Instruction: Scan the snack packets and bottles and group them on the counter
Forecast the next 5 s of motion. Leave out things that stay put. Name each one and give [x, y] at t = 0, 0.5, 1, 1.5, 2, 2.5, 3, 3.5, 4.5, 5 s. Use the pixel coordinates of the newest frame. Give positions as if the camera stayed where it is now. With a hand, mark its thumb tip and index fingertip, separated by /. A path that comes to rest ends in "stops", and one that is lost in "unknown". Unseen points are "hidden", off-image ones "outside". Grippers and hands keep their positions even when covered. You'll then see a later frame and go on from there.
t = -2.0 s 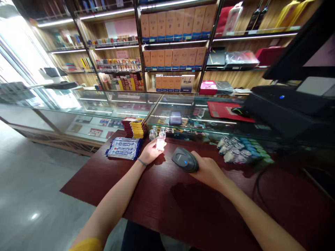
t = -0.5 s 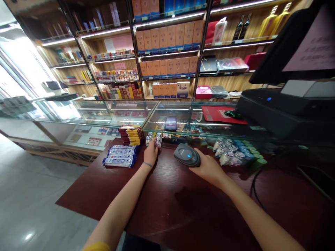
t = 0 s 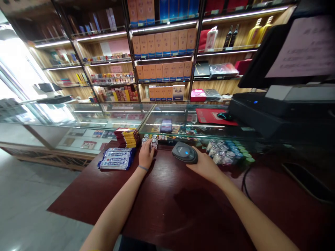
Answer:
dark grey barcode scanner: [185, 153] [227, 139] [283, 150] [286, 150] [262, 132] [194, 147] [171, 170] [173, 168] [173, 166] [175, 164]
small yellow candy bottle: hidden hidden [220, 158] [218, 157] [183, 148] [154, 151] [153, 153] [151, 149] [143, 148] [144, 147]
left hand: [154, 147]/[153, 139] [186, 153]/[182, 143] [226, 166]/[219, 150] [221, 164]/[218, 152] [186, 150]/[179, 139] [151, 152]/[152, 144] [150, 151]/[153, 146] [149, 151]/[148, 143] [146, 153]/[142, 144] [147, 153]/[142, 142]
right hand: [187, 163]/[185, 151] [226, 153]/[224, 147] [279, 163]/[297, 171] [280, 161]/[296, 168] [251, 143]/[268, 154] [193, 157]/[193, 145] [176, 178]/[175, 169] [177, 177]/[177, 167] [177, 175]/[177, 166] [179, 174]/[178, 162]

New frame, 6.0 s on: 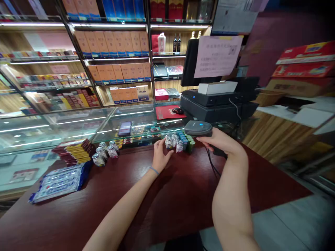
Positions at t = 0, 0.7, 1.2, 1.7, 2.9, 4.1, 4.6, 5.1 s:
dark grey barcode scanner: [198, 128] [208, 129] [193, 123] [151, 139] [133, 165] [134, 163] [134, 160] [165, 129]
small pink candy bottle: [180, 146] [181, 147] [152, 149] [116, 160] [105, 158] [111, 155] [110, 155] [110, 158]
left hand: [172, 151]/[166, 139] [183, 152]/[183, 144] [153, 151]/[147, 141] [110, 160]/[111, 151] [107, 160]/[100, 154] [113, 161]/[107, 151] [109, 160]/[103, 151] [141, 151]/[135, 141]
right hand: [195, 138]/[206, 143] [205, 140]/[213, 141] [189, 134]/[198, 138] [149, 150]/[149, 140] [137, 173]/[135, 163] [138, 171]/[137, 161] [137, 169]/[138, 159] [165, 140]/[164, 130]

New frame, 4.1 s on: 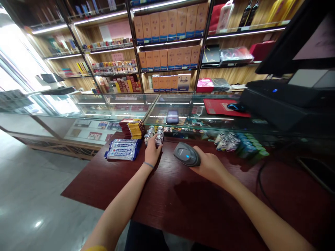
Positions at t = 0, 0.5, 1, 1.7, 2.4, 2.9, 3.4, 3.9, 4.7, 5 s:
dark grey barcode scanner: [187, 154] [189, 151] [244, 128] [330, 132] [258, 128] [183, 161] [181, 165] [184, 160] [185, 159] [197, 147]
small yellow candy bottle: hidden hidden hidden [225, 143] [190, 142] [160, 147] [159, 147] [145, 145] stops
left hand: [161, 145]/[157, 134] [159, 143]/[156, 134] [194, 144]/[189, 132] [229, 149]/[228, 138] [190, 142]/[183, 133] [158, 148]/[158, 138] [158, 147]/[158, 137] [146, 148]/[144, 141] [149, 148]/[146, 139] [148, 141]/[142, 133]
right hand: [191, 164]/[190, 153] [192, 162]/[193, 152] [243, 141]/[239, 128] [315, 146]/[332, 152] [250, 141]/[250, 135] [188, 171]/[186, 158] [186, 173]/[185, 163] [187, 169]/[187, 159] [189, 168]/[189, 158] [201, 158]/[200, 145]

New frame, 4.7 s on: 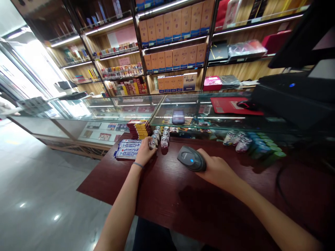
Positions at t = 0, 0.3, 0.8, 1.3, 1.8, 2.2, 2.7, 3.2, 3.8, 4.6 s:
dark grey barcode scanner: [192, 159] [204, 146] [273, 127] outside outside [307, 121] [204, 153] [194, 162] [201, 155] [202, 153]
small pink candy bottle: [243, 144] [243, 144] [243, 144] [246, 143] [239, 148] [196, 149] [171, 148] [169, 146] [163, 143] [164, 143]
left hand: [155, 148]/[153, 139] [155, 141]/[149, 134] [215, 145]/[210, 131] [254, 153]/[251, 135] [246, 151]/[244, 141] [199, 149]/[194, 138] [170, 145]/[170, 136] [168, 144]/[168, 135] [164, 148]/[163, 142] [166, 148]/[164, 139]
right hand: [196, 168]/[195, 158] [208, 158]/[207, 145] [273, 142]/[269, 129] outside outside [290, 135]/[292, 130] [210, 164]/[207, 148] [200, 171]/[199, 162] [205, 164]/[204, 153] [206, 164]/[205, 152]

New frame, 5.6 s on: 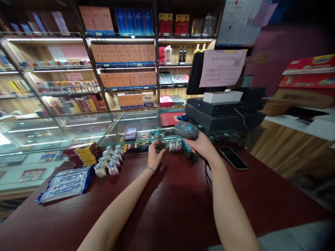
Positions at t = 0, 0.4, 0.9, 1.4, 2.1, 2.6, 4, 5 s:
dark grey barcode scanner: [186, 130] [206, 126] [196, 127] [150, 154] [134, 179] [136, 174] [155, 150] [219, 127]
small yellow candy bottle: [172, 146] [172, 144] [161, 151] [123, 170] [115, 168] [97, 166] [102, 174] [95, 178]
left hand: [163, 150]/[157, 141] [176, 148]/[173, 139] [161, 149]/[157, 144] [116, 167]/[120, 159] [108, 165]/[111, 156] [85, 166]/[81, 157] [107, 172]/[102, 165] [181, 147]/[180, 140]
right hand: [184, 140]/[185, 136] [201, 135]/[208, 138] [190, 137]/[197, 139] [151, 164]/[150, 151] [138, 187]/[137, 179] [140, 184]/[138, 174] [158, 161]/[156, 147] [213, 137]/[219, 140]

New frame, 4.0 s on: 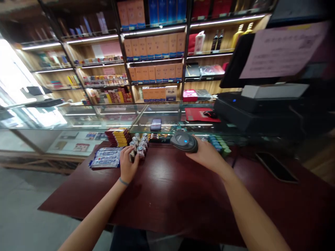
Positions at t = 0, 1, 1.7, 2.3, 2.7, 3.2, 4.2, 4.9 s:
dark grey barcode scanner: [184, 142] [268, 126] [223, 127] [164, 165] [164, 168] [168, 159] [168, 157] [176, 148]
small pink candy bottle: hidden [206, 141] [172, 151] [144, 155] [142, 154] [133, 152] [136, 158] [138, 157]
left hand: [139, 154]/[135, 147] [207, 143]/[207, 137] [171, 150]/[168, 142] [142, 151]/[143, 143] [141, 150]/[143, 144] [132, 151]/[127, 146] [139, 162]/[138, 156] [144, 162]/[143, 154]
right hand: [187, 152]/[185, 139] [258, 136]/[266, 140] [217, 137]/[218, 133] [171, 171]/[167, 160] [171, 173]/[167, 166] [173, 167]/[171, 159] [172, 166]/[171, 159] [181, 157]/[178, 144]

